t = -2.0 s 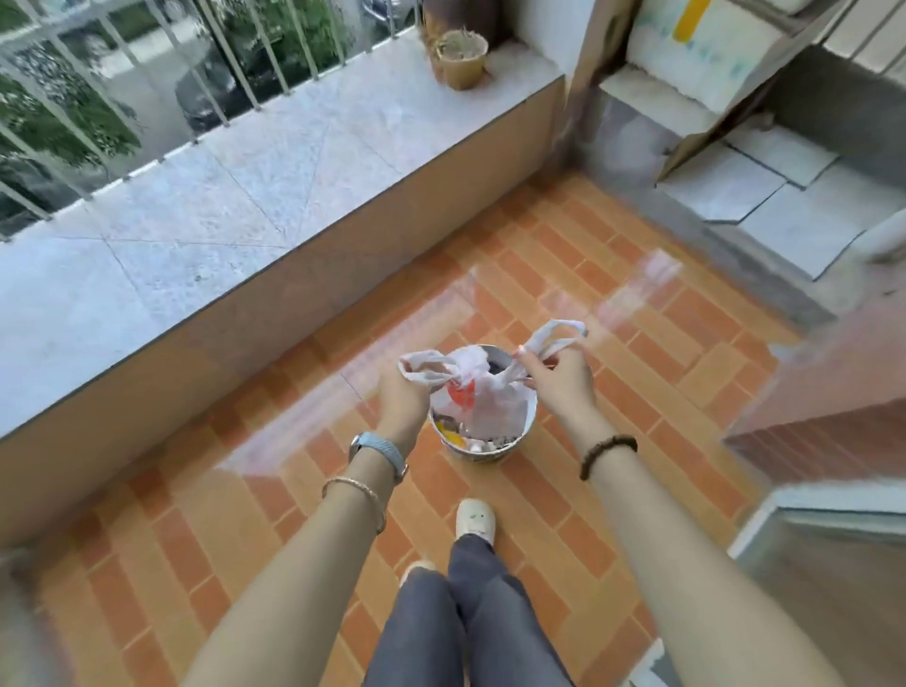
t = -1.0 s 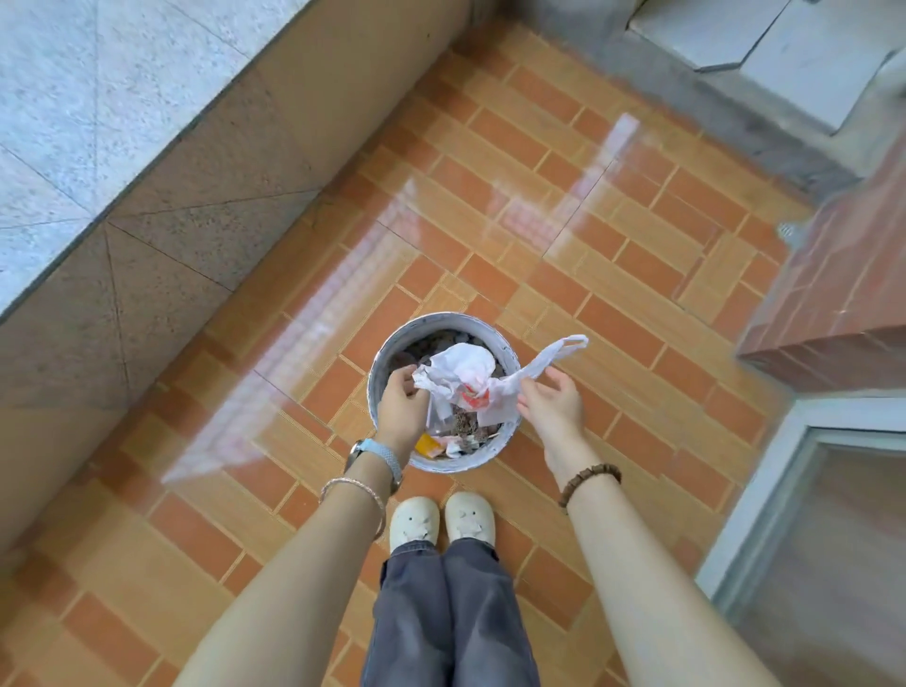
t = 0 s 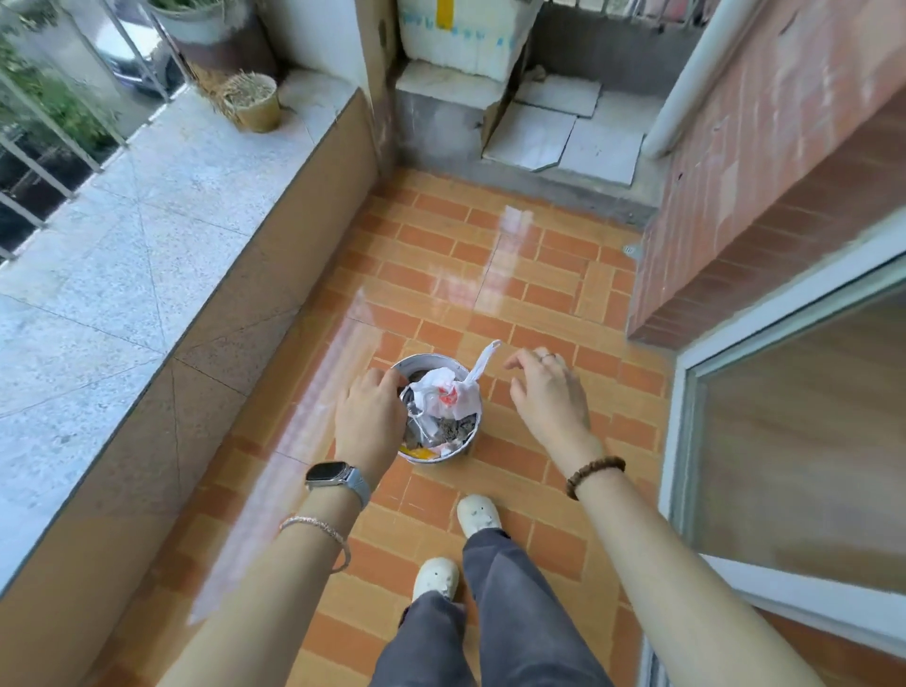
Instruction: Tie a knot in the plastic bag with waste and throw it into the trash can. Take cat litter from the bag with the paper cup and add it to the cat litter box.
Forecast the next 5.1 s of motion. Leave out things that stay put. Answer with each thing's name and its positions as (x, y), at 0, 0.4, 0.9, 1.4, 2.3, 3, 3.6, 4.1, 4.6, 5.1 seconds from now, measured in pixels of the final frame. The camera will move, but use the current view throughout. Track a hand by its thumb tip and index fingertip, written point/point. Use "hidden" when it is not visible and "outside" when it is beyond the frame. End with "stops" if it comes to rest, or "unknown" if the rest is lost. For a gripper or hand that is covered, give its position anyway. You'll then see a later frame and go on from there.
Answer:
left hand: (392, 396)/(399, 383) (424, 429)/(442, 416) (553, 507)/(581, 495) outside outside outside outside outside outside outside
right hand: (523, 377)/(511, 365) (582, 471)/(576, 452) (737, 677)/(737, 652) outside outside outside outside outside outside outside

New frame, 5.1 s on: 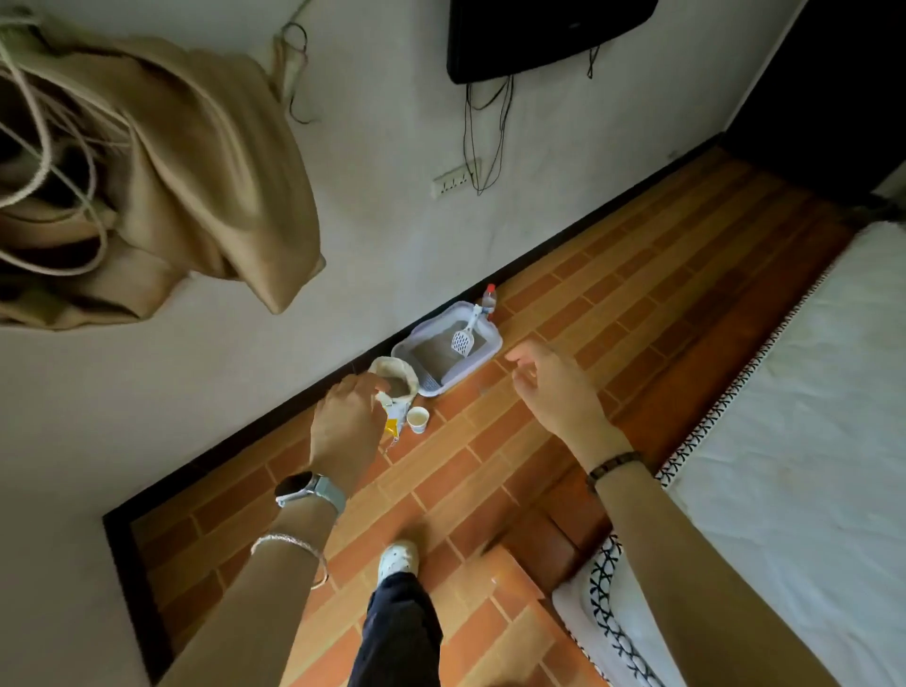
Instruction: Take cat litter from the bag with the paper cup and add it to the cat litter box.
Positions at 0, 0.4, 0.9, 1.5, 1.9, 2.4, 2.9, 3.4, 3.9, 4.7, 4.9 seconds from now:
left hand: (376, 404)/(382, 387) (386, 286)/(396, 277) (462, 221)/(466, 215) (497, 179)/(499, 176) (467, 161)/(470, 155) (437, 174)/(433, 170) (429, 240)/(420, 234) (409, 322)/(402, 319) (391, 375)/(387, 369) (400, 405)/(393, 403) (407, 417)/(400, 422)
right hand: (514, 368)/(511, 351) (512, 282)/(507, 272) (563, 217)/(562, 209) (574, 160)/(570, 156) (532, 146)/(529, 141) (488, 147)/(478, 146) (467, 188)/(459, 189) (428, 270)/(421, 271) (401, 335)/(393, 335) (411, 363)/(404, 365) (414, 379)/(409, 380)

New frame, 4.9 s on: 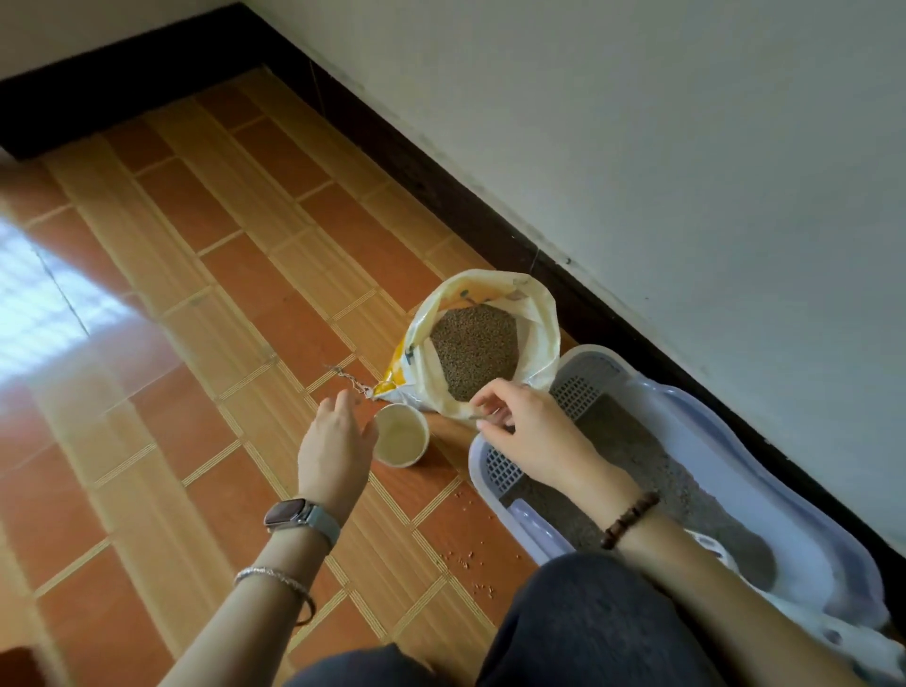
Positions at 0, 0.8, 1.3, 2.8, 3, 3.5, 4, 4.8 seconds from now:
white paper cup: (399, 436) (384, 436) (406, 427) (483, 353) (483, 334) (472, 355) (476, 354) (524, 337)
left hand: (370, 416)/(358, 399) (346, 437)/(352, 439) (363, 428)/(374, 427) (424, 389)/(415, 372) (421, 388)/(414, 372) (425, 387)/(416, 373) (419, 389)/(418, 371) (433, 392)/(415, 366)
right hand: (480, 418)/(474, 403) (446, 417)/(444, 404) (427, 426)/(423, 399) (464, 377)/(499, 329) (472, 374)/(491, 324) (459, 382)/(488, 328) (488, 343)/(501, 332) (559, 336)/(551, 339)

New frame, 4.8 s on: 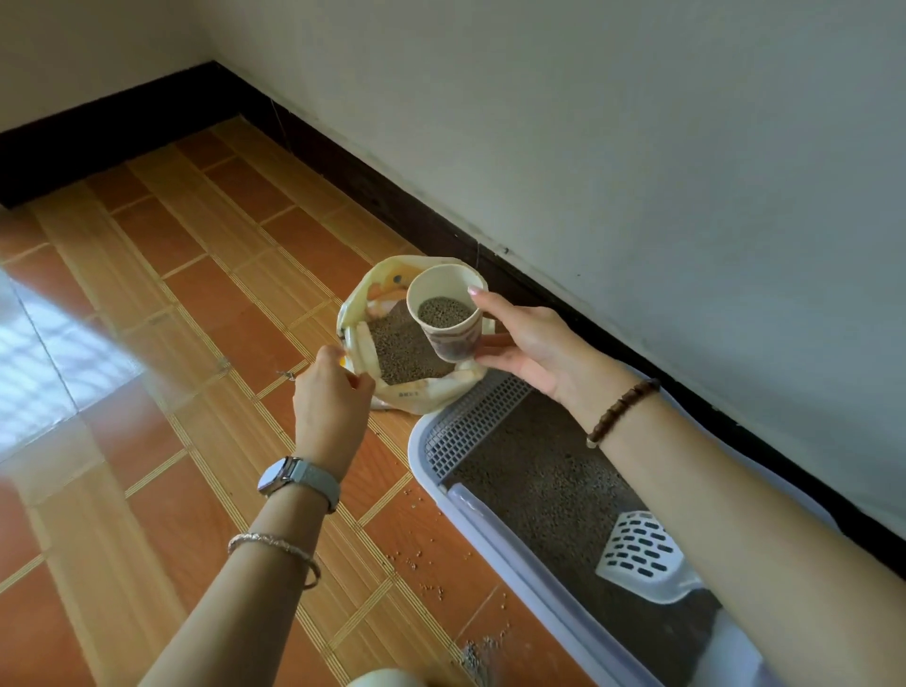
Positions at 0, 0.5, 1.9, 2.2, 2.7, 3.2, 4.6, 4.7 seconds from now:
white paper cup: (449, 312) (564, 379) (586, 409) (508, 341) (404, 320) (411, 326) (409, 326) (419, 322)
left hand: (359, 371)/(342, 348) (483, 497)/(474, 492) (493, 516)/(480, 506) (432, 448)/(428, 429) (374, 378)/(365, 369) (347, 388)/(363, 370) (352, 382)/(350, 342) (357, 379)/(351, 345)
right hand: (467, 296)/(474, 311) (586, 367)/(588, 377) (579, 433)/(617, 384) (517, 351)/(550, 313) (398, 320)/(435, 296) (407, 359)/(423, 308) (427, 311)/(432, 321) (443, 310)/(440, 321)

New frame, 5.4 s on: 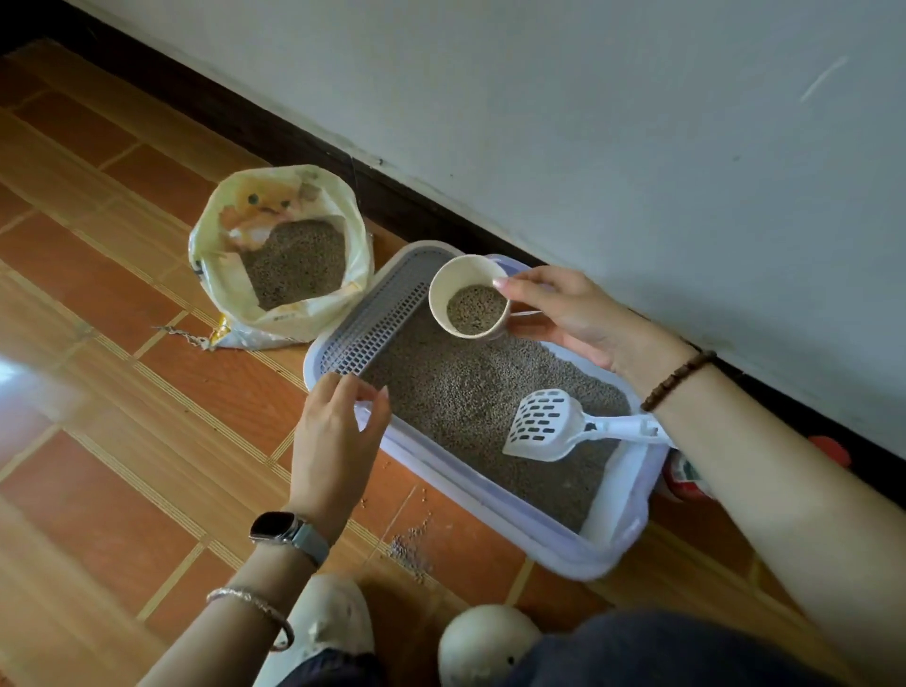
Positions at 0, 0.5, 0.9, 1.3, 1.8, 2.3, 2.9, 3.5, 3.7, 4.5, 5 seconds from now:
white paper cup: (471, 297) (519, 337) (521, 329) (527, 318) (390, 252) (257, 227) (277, 248) (270, 282) (273, 271) (288, 223) (425, 272)
left hand: (383, 394)/(373, 403) (403, 398)/(382, 412) (400, 400)/(381, 413) (400, 400)/(380, 415) (343, 359)/(343, 374) (224, 286)/(201, 290) (217, 296)/(204, 285) (214, 295)/(202, 282) (212, 299)/(201, 284) (220, 292)/(199, 277) (328, 355)/(325, 352)
right hand: (495, 290)/(499, 290) (518, 369)/(532, 314) (538, 374)/(529, 328) (543, 366)/(532, 320) (393, 279)/(429, 220) (248, 260)/(280, 201) (279, 275)/(279, 206) (258, 275)/(292, 246) (263, 251)/(300, 232) (305, 208)/(319, 228) (442, 263)/(449, 268)

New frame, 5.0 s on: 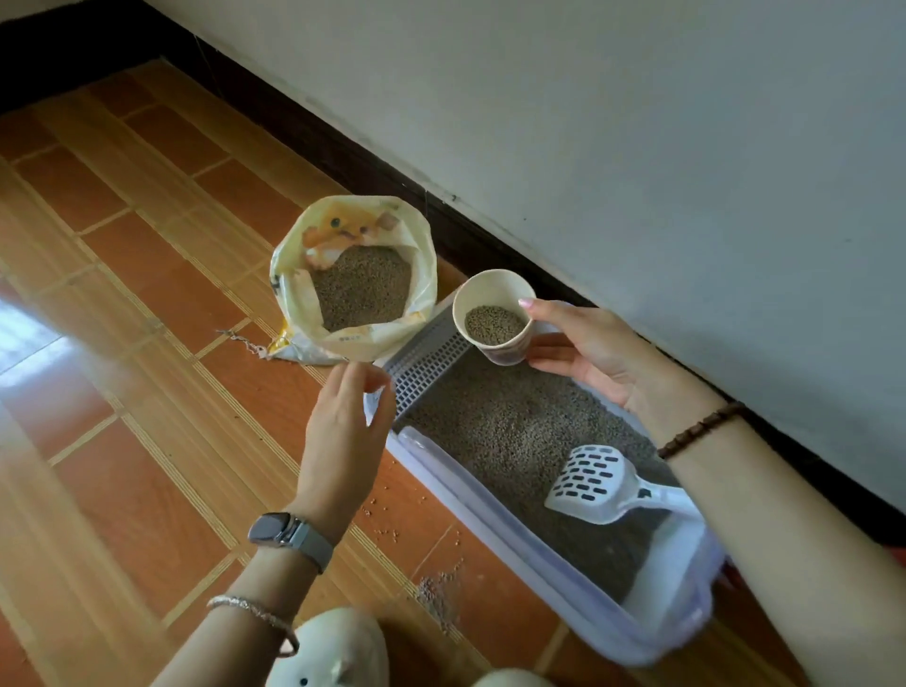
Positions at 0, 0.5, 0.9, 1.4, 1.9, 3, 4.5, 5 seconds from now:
white paper cup: (495, 316) (561, 369) (569, 375) (574, 364) (523, 324) (345, 304) (329, 302) (286, 426)
left hand: (390, 387)/(387, 383) (434, 434)/(422, 436) (440, 438)/(423, 444) (441, 439)/(422, 445) (417, 411)/(411, 410) (295, 320)/(281, 305) (268, 348)/(249, 320) (309, 461)/(259, 406)
right hand: (517, 310)/(518, 314) (555, 380)/(588, 347) (560, 418)/(586, 367) (577, 416)/(584, 371) (532, 336)/(569, 310) (341, 305)/(367, 269) (366, 274)/(363, 270) (297, 388)/(299, 385)

